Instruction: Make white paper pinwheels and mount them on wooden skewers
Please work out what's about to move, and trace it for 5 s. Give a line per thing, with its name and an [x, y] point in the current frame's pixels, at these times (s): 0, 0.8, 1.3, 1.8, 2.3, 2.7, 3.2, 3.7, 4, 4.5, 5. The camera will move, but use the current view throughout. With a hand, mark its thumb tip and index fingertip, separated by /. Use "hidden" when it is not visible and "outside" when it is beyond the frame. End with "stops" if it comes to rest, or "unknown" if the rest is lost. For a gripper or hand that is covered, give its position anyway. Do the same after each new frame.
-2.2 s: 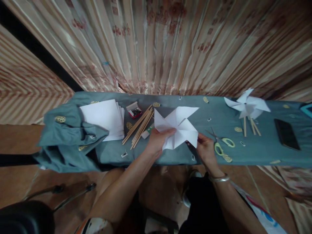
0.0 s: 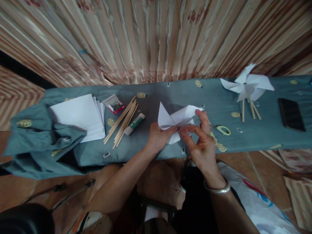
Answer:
left hand: [179, 127]/[177, 125] [179, 130]/[176, 128] [179, 131]/[175, 129] [180, 131]/[175, 130] [179, 132]/[175, 130] [179, 132]/[176, 130] [179, 132]/[176, 130] [179, 132]/[175, 130] [179, 134]/[175, 132] [178, 134]/[173, 132] [179, 133]/[174, 129]

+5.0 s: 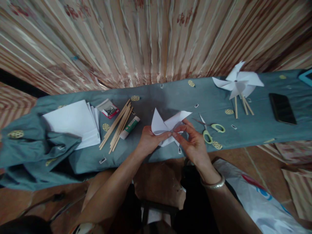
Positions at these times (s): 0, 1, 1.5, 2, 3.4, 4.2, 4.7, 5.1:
white paper pinwheel: [169, 127] [173, 131] [173, 131] [172, 131] [172, 132] [169, 134] [173, 134] [176, 135]
left hand: [173, 134]/[169, 130] [175, 135]/[169, 131] [174, 135]/[169, 131] [174, 134]/[169, 130] [174, 134]/[169, 131] [172, 137]/[167, 135] [151, 123]/[154, 122] [125, 120]/[128, 120]
right hand: [173, 133]/[174, 133] [174, 136]/[177, 136] [174, 136]/[176, 135] [174, 137]/[177, 137] [173, 137]/[176, 136] [171, 137]/[172, 135] [176, 135]/[176, 132] [179, 136]/[179, 133]

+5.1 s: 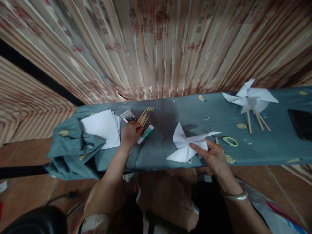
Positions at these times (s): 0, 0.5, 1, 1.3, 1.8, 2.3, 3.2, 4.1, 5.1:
white paper pinwheel: [188, 144] [189, 144] [204, 157] [205, 161] [212, 162] [209, 159] [195, 152] [175, 152] [174, 157]
wooden skewer: hidden hidden [164, 136] [186, 143] [192, 148] [194, 149] hidden [163, 196] [175, 194]
left hand: [142, 127]/[144, 128] [143, 124]/[144, 125] [170, 133]/[167, 134] [187, 147]/[182, 148] [191, 152]/[189, 156] [187, 155]/[190, 157] [187, 152]/[181, 162] [181, 172]/[177, 170] [181, 174]/[183, 177]
right hand: [191, 145]/[190, 142] [193, 145]/[192, 144] [200, 156]/[196, 153] [204, 159]/[200, 154] [211, 158]/[207, 151] [210, 157]/[206, 151] [203, 151]/[200, 149] [178, 153]/[180, 152] [178, 156]/[177, 154]

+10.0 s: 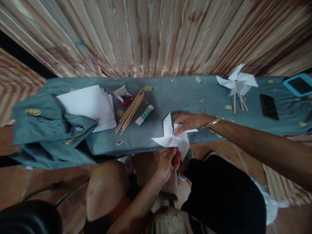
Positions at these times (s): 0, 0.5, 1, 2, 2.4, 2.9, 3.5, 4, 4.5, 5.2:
white paper pinwheel: [173, 136] [180, 131] [190, 102] [172, 93] [173, 93] [180, 91] [193, 100] [191, 99] [188, 96] [189, 95]
wooden skewer: [175, 169] [178, 166] [183, 135] [174, 120] [173, 120] [177, 118] [183, 124] [180, 126] [179, 122] [179, 121]
silver thumbtack: hidden [181, 131] [191, 102] [173, 93] [174, 93] [181, 90] [193, 100] [191, 99] [188, 96] [189, 96]
left hand: [178, 147]/[180, 155] [184, 148]/[184, 155] [193, 120]/[189, 130] [179, 107]/[177, 115] [179, 109]/[178, 117] [181, 118]/[177, 116] [187, 126]/[182, 124] [187, 126]/[182, 123] [184, 122]/[179, 120] [183, 122]/[179, 119]
right hand: [174, 137]/[179, 136] [199, 116]/[196, 110] [209, 115]/[198, 119] [177, 128]/[174, 133] [170, 132]/[170, 136] [174, 128]/[173, 131] [216, 102]/[210, 97] [212, 103]/[207, 103] [207, 106]/[201, 109] [203, 108]/[198, 113]

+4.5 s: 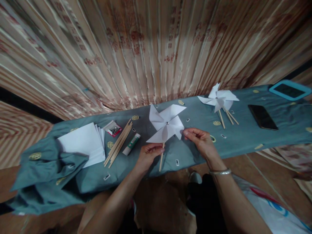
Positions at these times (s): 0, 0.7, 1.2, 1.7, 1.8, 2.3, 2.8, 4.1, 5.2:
right hand: [183, 132]/[183, 133] [179, 135]/[180, 138] [178, 136]/[181, 144] [167, 145]/[166, 149] [168, 145]/[167, 149] [190, 129]/[191, 126] [182, 134]/[183, 135] [189, 130]/[189, 133] [173, 139]/[174, 143]

